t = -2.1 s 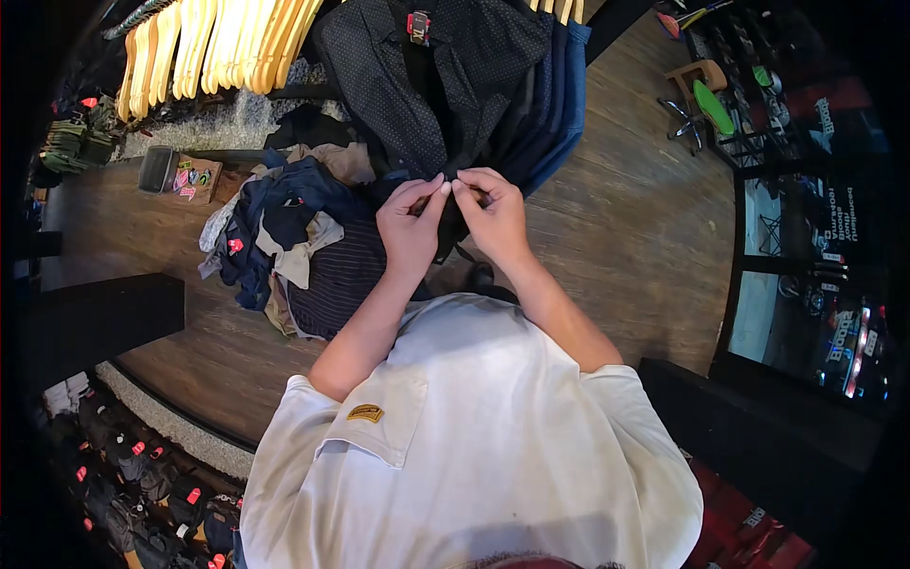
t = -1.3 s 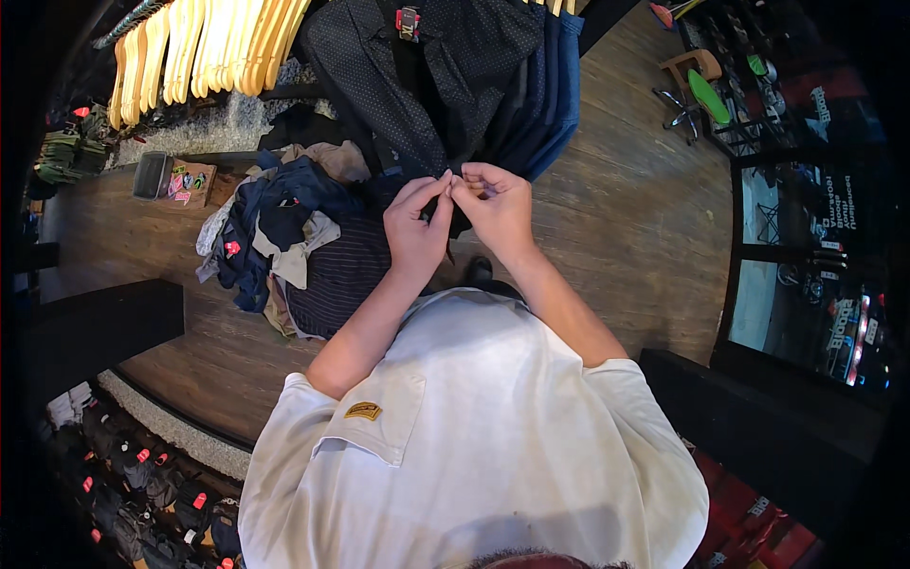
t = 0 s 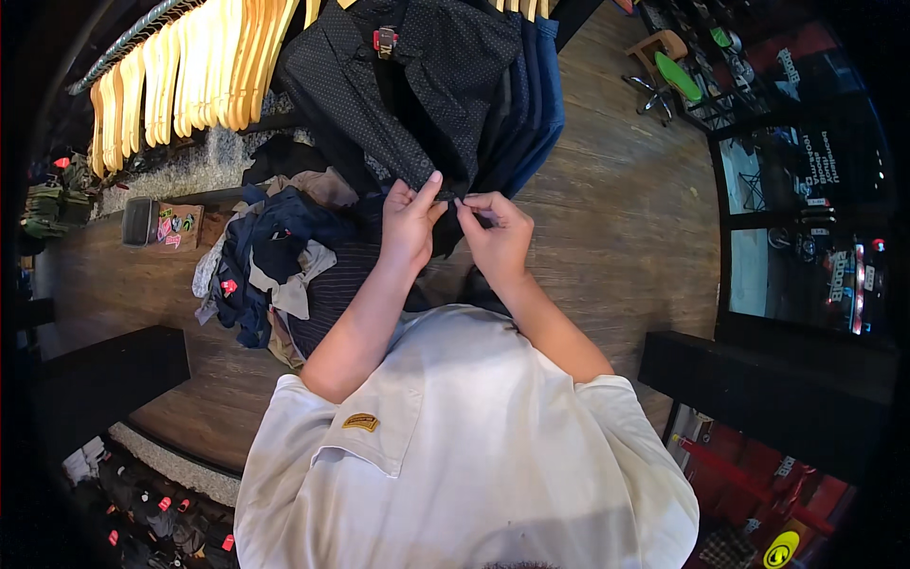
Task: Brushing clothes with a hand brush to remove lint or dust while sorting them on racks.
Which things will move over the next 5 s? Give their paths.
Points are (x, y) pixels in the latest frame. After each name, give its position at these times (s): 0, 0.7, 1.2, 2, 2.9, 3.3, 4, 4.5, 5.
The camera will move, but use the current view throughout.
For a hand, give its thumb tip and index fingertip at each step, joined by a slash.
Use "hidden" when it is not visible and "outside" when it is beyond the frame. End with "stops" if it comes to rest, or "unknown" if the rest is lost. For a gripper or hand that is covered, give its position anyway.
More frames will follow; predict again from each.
left hand: (437, 173)/(424, 187) (415, 165)/(412, 169) (428, 159)/(417, 181) (429, 162)/(421, 180) (435, 174)/(430, 171) (441, 175)/(439, 178) (425, 144)/(432, 169) (421, 152)/(426, 174) (413, 135)/(405, 145)
right hand: (459, 207)/(467, 203) (452, 161)/(474, 148) (444, 159)/(446, 154) (440, 162)/(442, 157) (436, 162)/(439, 158) (448, 158)/(452, 156) (446, 174)/(443, 165) (436, 165)/(445, 152) (430, 161)/(443, 144)

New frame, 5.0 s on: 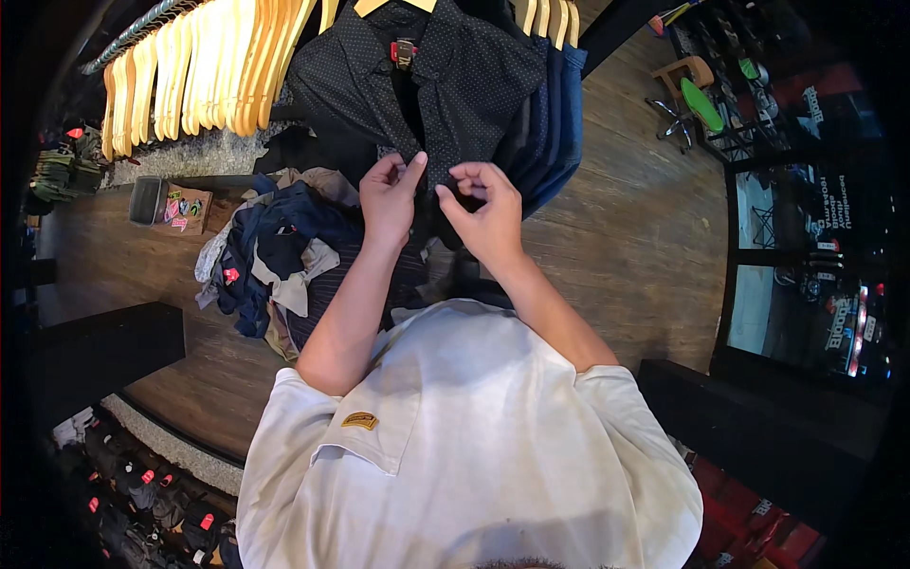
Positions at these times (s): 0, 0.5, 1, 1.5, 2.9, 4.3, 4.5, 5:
left hand: (425, 158)/(415, 167) (403, 156)/(403, 161) (396, 156)/(387, 152) (400, 151)/(400, 147) (410, 167)/(406, 159) (406, 142)/(416, 150) (400, 140)/(410, 153) (401, 122)/(401, 130)
right hand: (439, 190)/(454, 172) (428, 162)/(432, 155) (422, 154)/(428, 150) (421, 149)/(423, 147) (416, 155)/(420, 149) (421, 154)/(420, 151) (417, 165)/(420, 161) (406, 119)/(431, 93)

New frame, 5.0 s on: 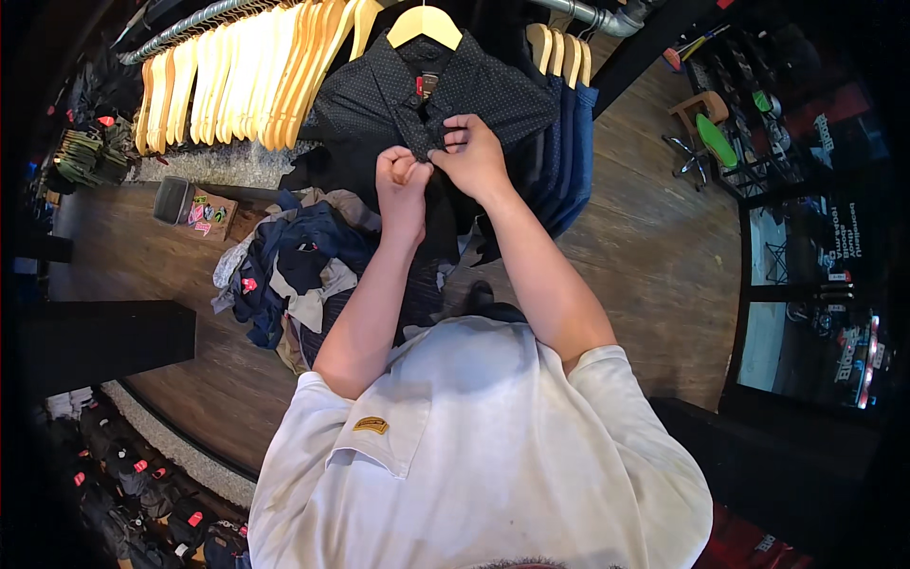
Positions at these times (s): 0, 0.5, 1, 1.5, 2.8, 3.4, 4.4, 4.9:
left hand: (420, 152)/(420, 160) (408, 138)/(415, 144) (409, 136)/(412, 145) (409, 139)/(408, 152) (422, 148)/(417, 138) (420, 143)/(420, 138) (424, 144)/(422, 144) (427, 141)/(429, 134)
right hand: (425, 150)/(448, 126) (423, 153)/(433, 139) (422, 165)/(431, 150) (441, 141)/(446, 138) (425, 134)/(434, 126) (431, 132)/(433, 122) (436, 134)/(436, 125) (442, 131)/(445, 125)

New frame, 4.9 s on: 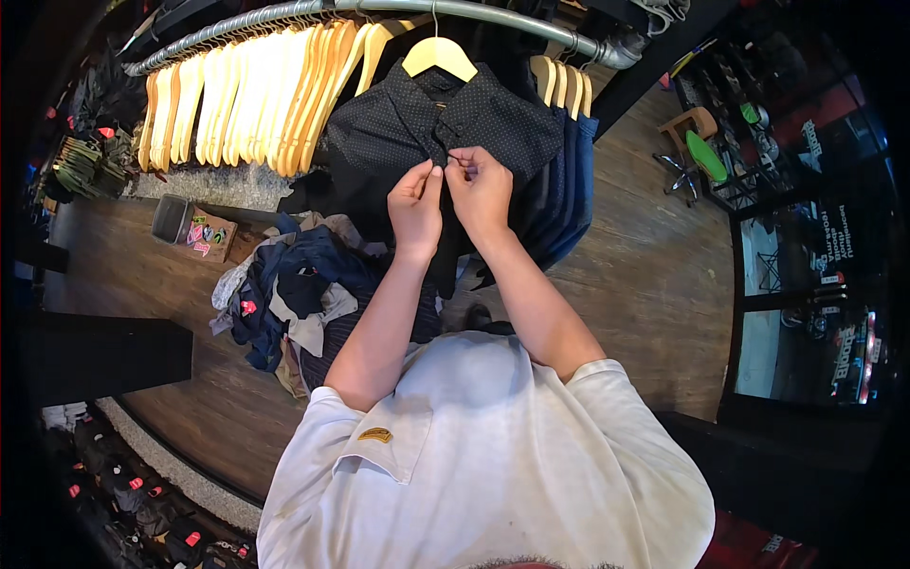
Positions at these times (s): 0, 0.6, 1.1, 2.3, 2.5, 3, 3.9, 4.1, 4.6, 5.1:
black dotted button-up shirt: (442, 144) (445, 139) (442, 141) (450, 155) (450, 152) (451, 155) (425, 168) (423, 166) (424, 160) (423, 155)
left hand: (438, 171)/(438, 163) (437, 170)/(433, 163) (430, 163)/(424, 153) (436, 128)/(446, 95) (440, 117)/(445, 104) (410, 126)/(412, 118) (427, 119)/(425, 115) (429, 116)/(428, 113) (430, 116)/(429, 111) (424, 103)/(424, 109)
right hand: (453, 162)/(455, 156) (448, 179)/(448, 165) (448, 163)/(443, 164) (479, 120)/(477, 121) (470, 132)/(464, 128) (464, 144)/(457, 138) (452, 127)/(449, 119) (451, 133)/(445, 123) (456, 118)/(446, 108) (441, 113)/(440, 102)

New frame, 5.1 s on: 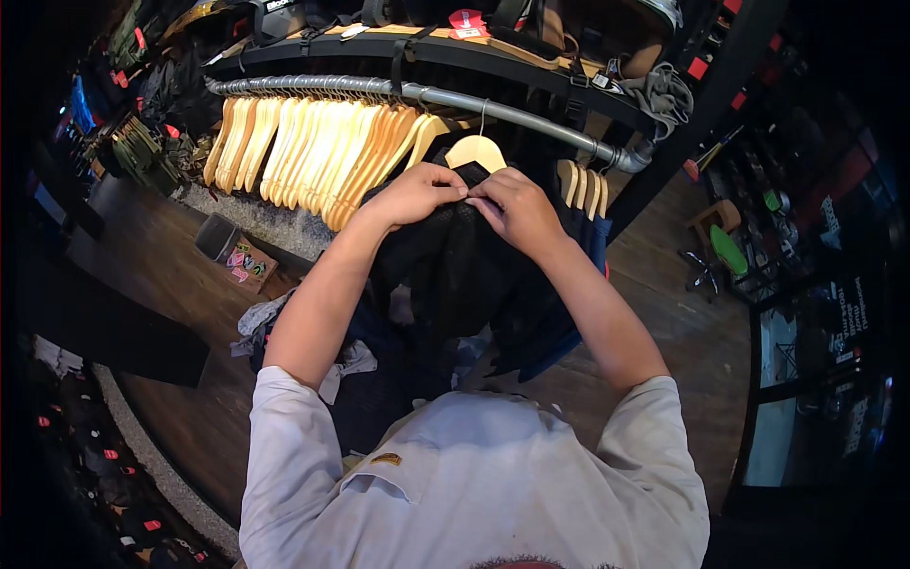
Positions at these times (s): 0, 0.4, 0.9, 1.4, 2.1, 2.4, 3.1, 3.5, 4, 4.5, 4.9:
black dotted button-up shirt: (458, 239) (464, 246) (467, 244) (462, 243) (471, 240) (470, 238) (475, 239) (478, 244) (475, 246) stops
left hand: (464, 194)/(463, 199) (469, 193)/(469, 198) (475, 193)/(474, 196) (477, 194)/(477, 197) (483, 207)/(476, 210) (480, 206)/(475, 211) (476, 214)/(474, 208) stops
right hand: (477, 205)/(477, 196) (489, 214)/(491, 205) (497, 209)/(495, 198) (494, 211)/(489, 198) (502, 217)/(502, 208) (495, 216)/(492, 200) (489, 209)/(493, 199) (492, 211)/(486, 202) (489, 206)/(491, 202) (490, 217)/(492, 206) (488, 218)/(493, 205)

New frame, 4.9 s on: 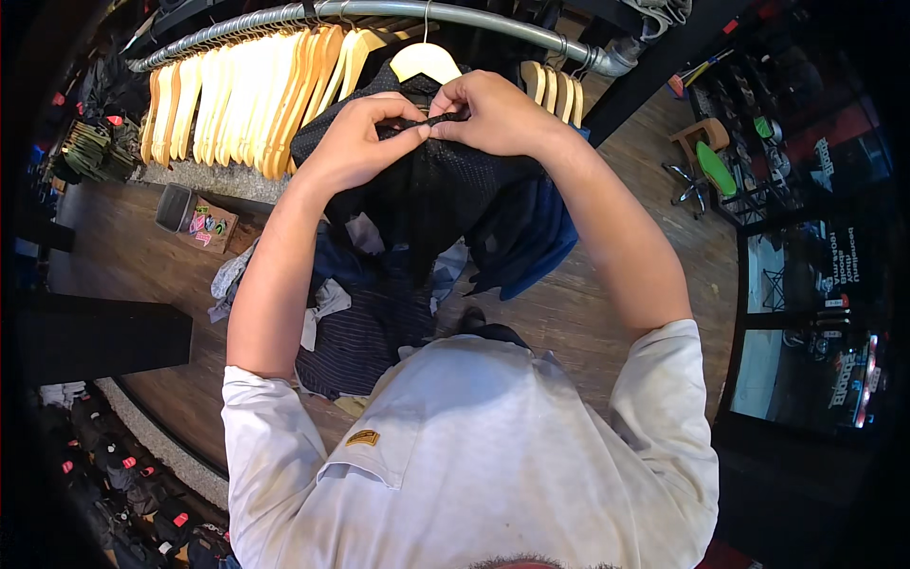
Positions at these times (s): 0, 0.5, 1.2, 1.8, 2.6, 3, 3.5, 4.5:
black dotted button-up shirt: (427, 175) (427, 176) (428, 174) (433, 173) (431, 169) (432, 171) (432, 170) (432, 153)
left hand: (420, 134)/(418, 129) (418, 124)/(415, 126) (422, 118)/(424, 122) (419, 128)/(417, 120) (421, 121)/(422, 110) (419, 128)/(422, 117) (419, 129)/(421, 122) (409, 104)/(403, 51)
right hand: (434, 134)/(439, 118) (439, 129)/(439, 114) (439, 132)/(441, 115) (439, 128)/(437, 114) (439, 122)/(435, 111) (436, 120)/(434, 114) (433, 120)/(429, 120) (458, 106)/(477, 87)

